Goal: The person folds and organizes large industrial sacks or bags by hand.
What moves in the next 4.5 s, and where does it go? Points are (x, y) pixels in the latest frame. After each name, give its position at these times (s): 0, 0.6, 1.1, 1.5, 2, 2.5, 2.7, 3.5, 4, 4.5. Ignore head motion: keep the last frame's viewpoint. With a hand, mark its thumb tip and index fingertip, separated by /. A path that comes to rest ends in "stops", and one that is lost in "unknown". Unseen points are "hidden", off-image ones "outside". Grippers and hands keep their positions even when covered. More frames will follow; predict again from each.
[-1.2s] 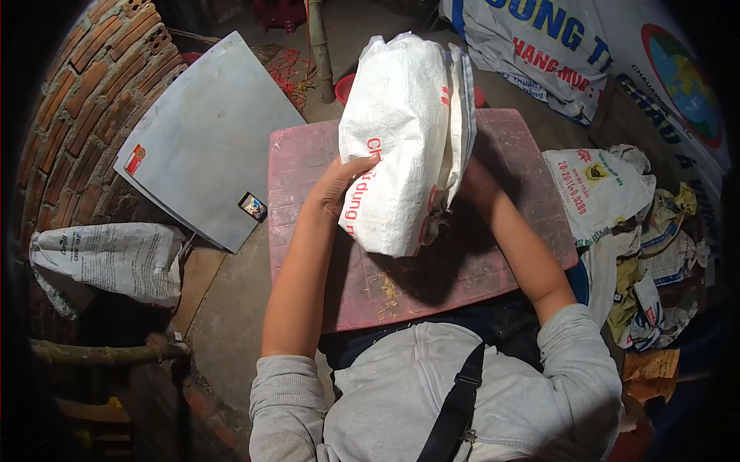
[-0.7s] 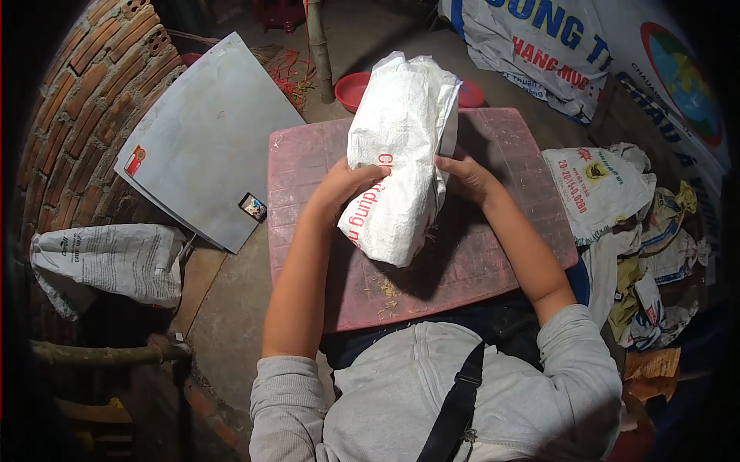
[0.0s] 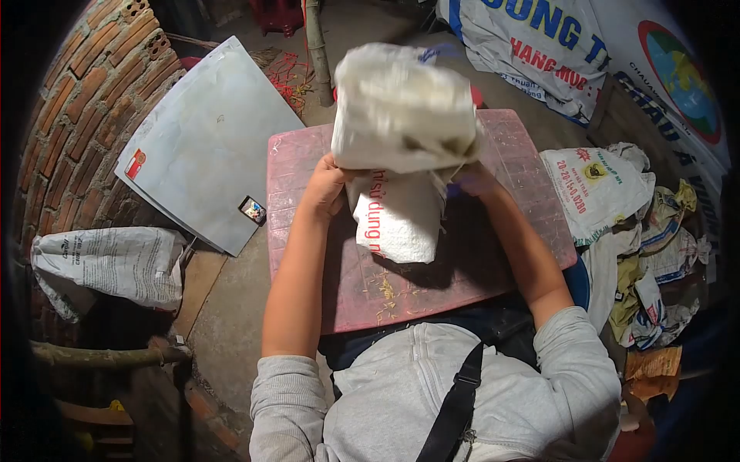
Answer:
white woven sack with red lettering: (405, 150) (402, 179) (398, 209) (404, 195) (410, 196) (412, 196) (409, 196) (405, 186) (337, 118) (348, 142)
left hand: (364, 168)/(366, 150) (360, 167)/(364, 149) (358, 175)/(362, 160) (337, 143)/(338, 107) (392, 180)/(403, 190) (393, 173)/(395, 162) (383, 155)/(360, 127) (391, 169)/(382, 150) (329, 138)/(283, 130) (377, 171)/(385, 143)
right hand: (432, 175)/(421, 147) (471, 123)/(436, 134) (433, 190)/(413, 144) (437, 177)/(420, 136) (440, 169)/(424, 138) (425, 158)/(419, 143) (420, 163)/(419, 137) (433, 151)/(445, 118) (410, 179)/(402, 146) (431, 144)/(424, 128)

